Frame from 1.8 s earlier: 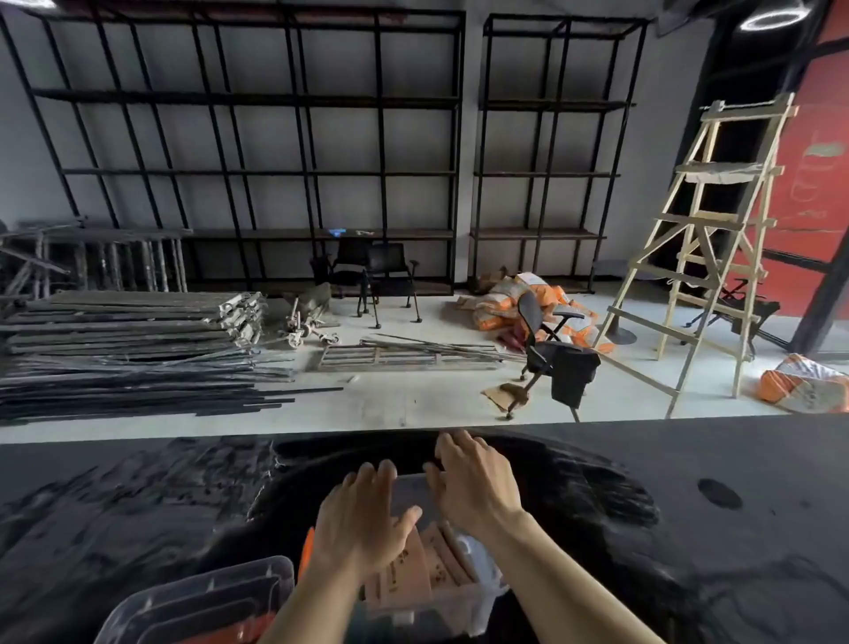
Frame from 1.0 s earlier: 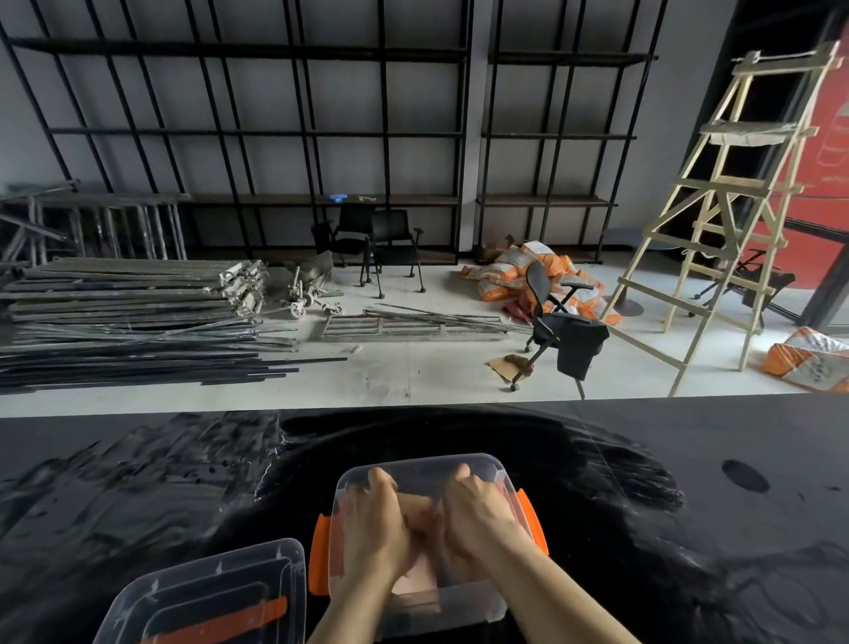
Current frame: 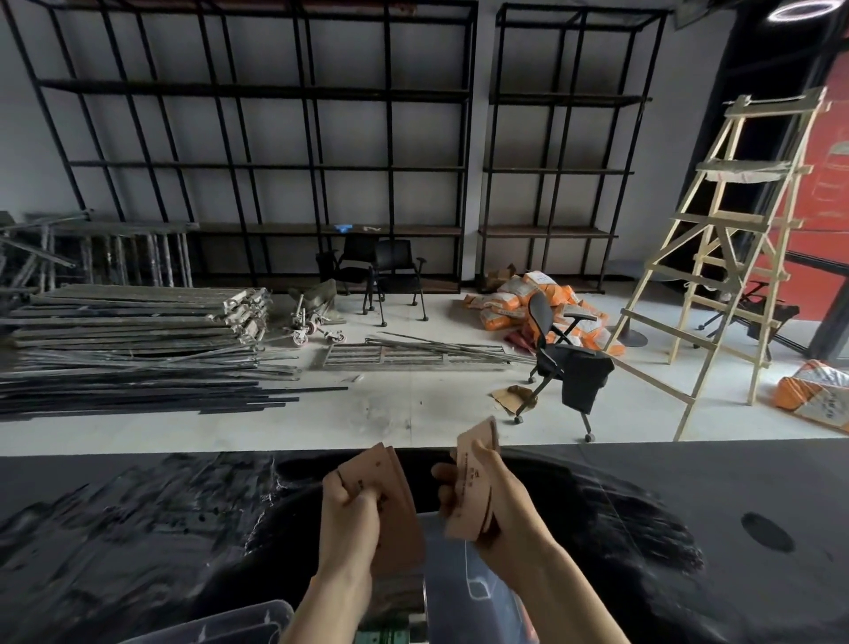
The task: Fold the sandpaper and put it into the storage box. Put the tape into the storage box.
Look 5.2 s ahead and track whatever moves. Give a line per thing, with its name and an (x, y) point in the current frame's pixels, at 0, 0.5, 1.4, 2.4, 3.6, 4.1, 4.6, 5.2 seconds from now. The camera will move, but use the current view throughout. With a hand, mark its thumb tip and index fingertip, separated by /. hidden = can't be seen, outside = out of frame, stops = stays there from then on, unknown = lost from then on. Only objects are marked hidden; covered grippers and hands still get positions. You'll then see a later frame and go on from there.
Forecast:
clear storage box with orange latches: (448, 594) (448, 594) (448, 594) (448, 594) (422, 612) stops
stack of brown sandpaper sheets: (387, 507) (427, 505) (438, 489) (446, 495) (476, 600) (485, 614) (493, 626) (492, 629)
left hand: (373, 485)/(374, 472) (405, 480)/(424, 478) (421, 478)/(409, 471) (400, 439)/(414, 466) (456, 597)/(447, 572) unknown
right hand: (464, 445)/(447, 458) (424, 480)/(436, 484) (457, 469)/(454, 475) (484, 469)/(478, 495) (492, 529)/(486, 493) (500, 528)/(490, 496) (500, 526)/(490, 493) (501, 535)/(494, 490)

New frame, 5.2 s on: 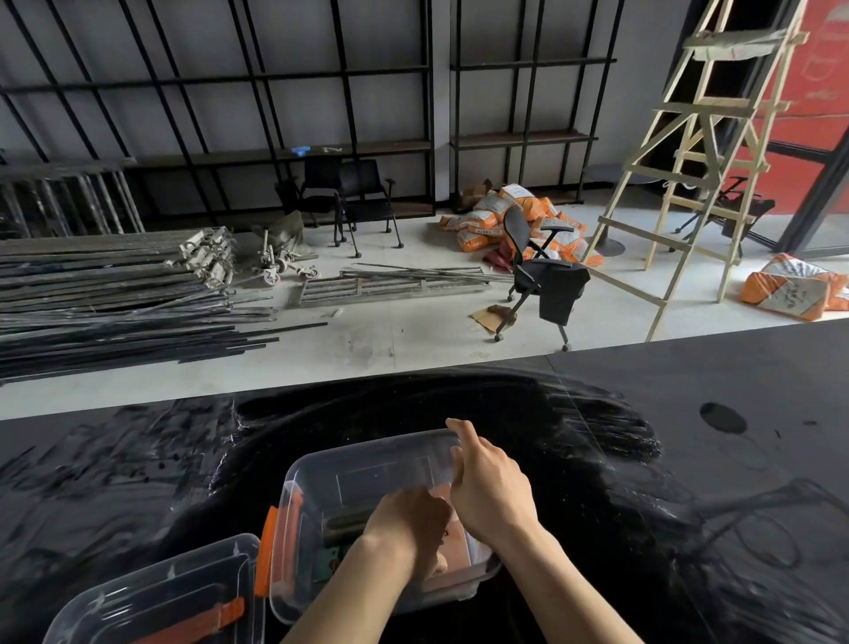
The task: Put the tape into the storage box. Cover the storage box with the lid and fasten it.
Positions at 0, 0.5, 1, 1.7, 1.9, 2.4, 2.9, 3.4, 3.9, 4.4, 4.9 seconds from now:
clear lid with orange handle: (162, 607) (162, 607) (162, 607) (162, 607) (162, 607) (162, 607) (162, 607) (162, 607) (162, 607) outside (131, 485)
stack of brown sandpaper sheets: (452, 538) (423, 556) stops
dark metal cylinder: (348, 523) (335, 517) (324, 512) (325, 514) (326, 515) (336, 501) (342, 513) stops
left hand: (437, 553)/(431, 521) (386, 521)/(390, 524) (337, 533)/(349, 509) (301, 503)/(309, 441) (301, 504)/(309, 443) (309, 482)/(314, 437) (308, 494)/(316, 447) (304, 485)/(315, 440) (99, 551)/(93, 529) outside outside/(18, 536)
right hand: (459, 451)/(452, 409) (460, 465)/(444, 413) (414, 522)/(419, 517) (368, 572)/(370, 550) (344, 588)/(367, 556) (349, 530)/(351, 547) (352, 520)/(353, 542) (347, 499)/(355, 534) (127, 541)/(129, 533) (148, 618)/(214, 567) (201, 431)/(219, 392)

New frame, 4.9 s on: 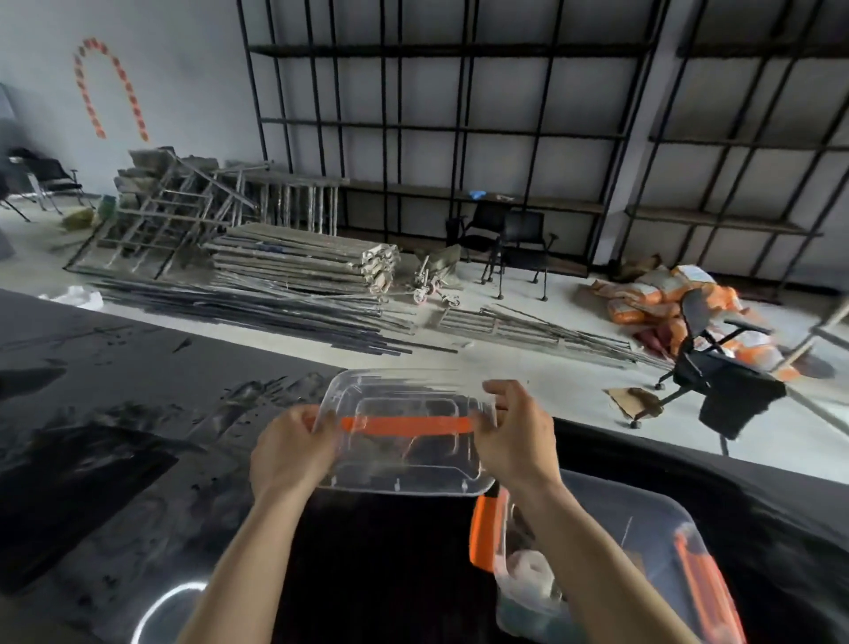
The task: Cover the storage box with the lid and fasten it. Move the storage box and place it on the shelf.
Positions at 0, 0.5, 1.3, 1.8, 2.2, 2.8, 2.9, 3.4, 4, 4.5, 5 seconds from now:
clear storage box with orange latches: (604, 564) (604, 564) (604, 564) (606, 588) (605, 586) (593, 586) (596, 583) (611, 575) (664, 595) outside hidden
clear lid with orange handle: (406, 430) (605, 432) (624, 523) (614, 549) (613, 549) (601, 549) (604, 546) (619, 542) (672, 564) outside hidden
stack of brown sandpaper sheets: (634, 568) (634, 568) (634, 568) (634, 568) (634, 568) (634, 568) (634, 568) (658, 603) (718, 639) outside hidden
dark metal cylinder: (520, 523) (520, 523) (520, 523) (520, 523) (520, 523) (520, 523) (520, 523) (544, 511) (598, 521) outside hidden
green bottle with white cap: (529, 582) (529, 582) (529, 582) (529, 582) (529, 582) (529, 582) (529, 582) (543, 575) (589, 584) outside hidden
left hand: (328, 406)/(338, 436) (510, 393)/(508, 396) (545, 474)/(517, 437) (536, 500)/(522, 459) (549, 486)/(500, 456) (544, 488)/(496, 489) (547, 484)/(503, 484) (568, 495)/(529, 439) (618, 523)/(582, 450) outside unknown
right hand: (473, 409)/(485, 384) (695, 444)/(683, 424) (683, 479)/(697, 517) (689, 521)/(704, 526) (691, 523)/(716, 548) (692, 528)/(703, 538) (699, 527)/(705, 540) (700, 521)/(708, 497) (769, 573)/(793, 545) outside unknown

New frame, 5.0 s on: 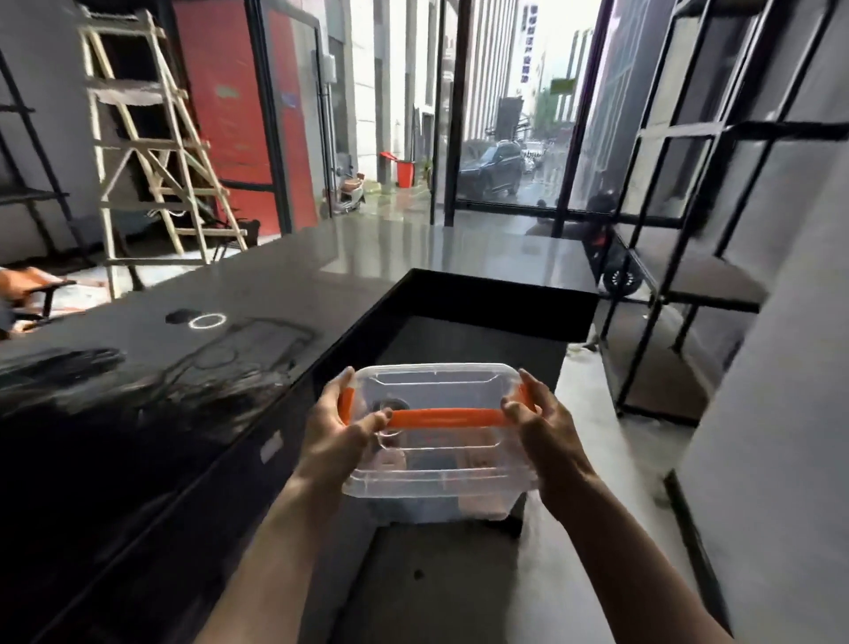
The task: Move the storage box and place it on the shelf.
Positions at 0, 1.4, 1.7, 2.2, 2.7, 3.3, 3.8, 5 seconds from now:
clear storage box with orange latches: (438, 454) (654, 397) (680, 361) (693, 305) (650, 272) (608, 239) (612, 223) (677, 256)
clear lid with orange handle: (438, 422) (659, 376) (685, 342) (697, 292) (651, 262) (609, 232) (614, 217) (681, 252)
stack of brown sandpaper sheets: (480, 471) (677, 422) (699, 384) (706, 321) (661, 283) (617, 248) (619, 229) (677, 263)
dark metal cylinder: (390, 416) (622, 370) (651, 338) (670, 291) (631, 264) (595, 233) (603, 217) (681, 250)
green bottle with white cap: (389, 467) (615, 409) (643, 371) (666, 316) (630, 282) (593, 247) (599, 228) (670, 256)
left hand: (389, 414)/(357, 366) (636, 360)/(606, 334) (661, 329)/(639, 307) (683, 281)/(659, 268) (640, 255)/(621, 247) (601, 225)/(586, 222) (607, 210)/(597, 207) (680, 249)/(688, 248)
right hand: (508, 400)/(518, 373) (711, 370)/(722, 363) (728, 338)/(744, 334) (728, 286)/(738, 284) (671, 257)/(677, 254) (626, 227)/(631, 226) (629, 214)/(636, 213) (692, 254)/(705, 260)

